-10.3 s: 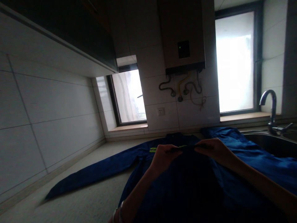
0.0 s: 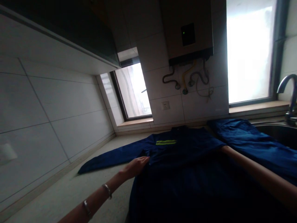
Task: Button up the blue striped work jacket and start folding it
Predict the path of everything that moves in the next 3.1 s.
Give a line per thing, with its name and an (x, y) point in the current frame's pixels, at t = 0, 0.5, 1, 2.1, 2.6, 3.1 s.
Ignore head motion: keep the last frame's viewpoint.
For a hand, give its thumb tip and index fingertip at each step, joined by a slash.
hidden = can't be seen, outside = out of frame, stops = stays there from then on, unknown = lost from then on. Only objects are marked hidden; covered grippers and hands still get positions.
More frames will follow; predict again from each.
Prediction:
left hand: (141, 166)/(151, 163) (139, 173)/(150, 164) (138, 176)/(137, 168) unknown

